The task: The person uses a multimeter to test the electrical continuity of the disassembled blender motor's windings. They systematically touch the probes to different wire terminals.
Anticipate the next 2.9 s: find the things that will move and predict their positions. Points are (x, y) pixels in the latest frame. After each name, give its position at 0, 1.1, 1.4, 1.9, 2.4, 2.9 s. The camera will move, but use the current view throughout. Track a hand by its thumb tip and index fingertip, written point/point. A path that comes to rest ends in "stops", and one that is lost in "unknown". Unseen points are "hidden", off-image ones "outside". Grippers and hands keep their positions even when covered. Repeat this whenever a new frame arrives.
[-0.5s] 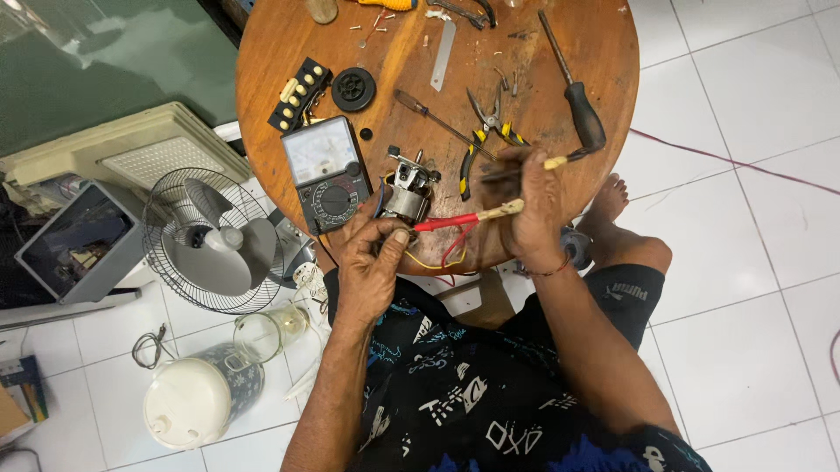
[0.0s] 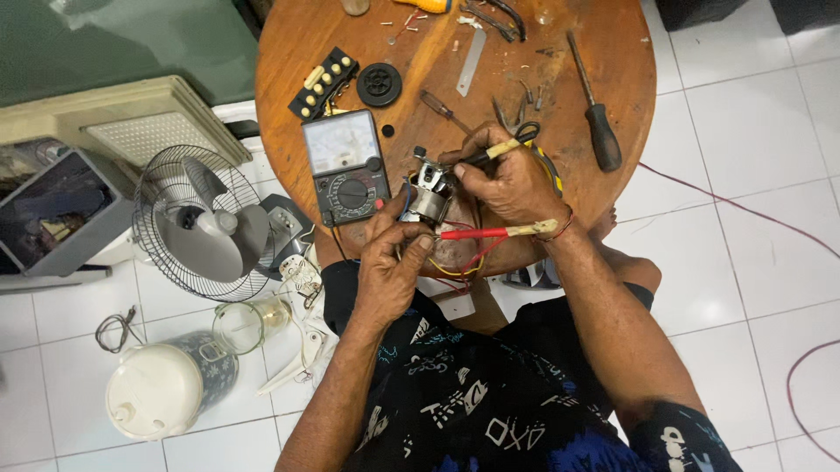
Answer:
red multimeter probe: (493, 232) (509, 245) (511, 246) (507, 246) (490, 229) (491, 246)
black multimeter probe: (490, 153) (493, 155) (481, 153) (490, 152) (561, 211) (554, 240)
left hand: (432, 232)/(433, 227) (443, 235)/(446, 224) (447, 245)/(449, 237) (447, 247)/(447, 236) (424, 238)/(430, 237) (424, 246)/(426, 238)
right hand: (456, 169)/(462, 154) (462, 160)/(467, 151) (455, 166)/(463, 156) (464, 157)/(471, 150) (520, 208)/(521, 203) (520, 243)/(507, 231)

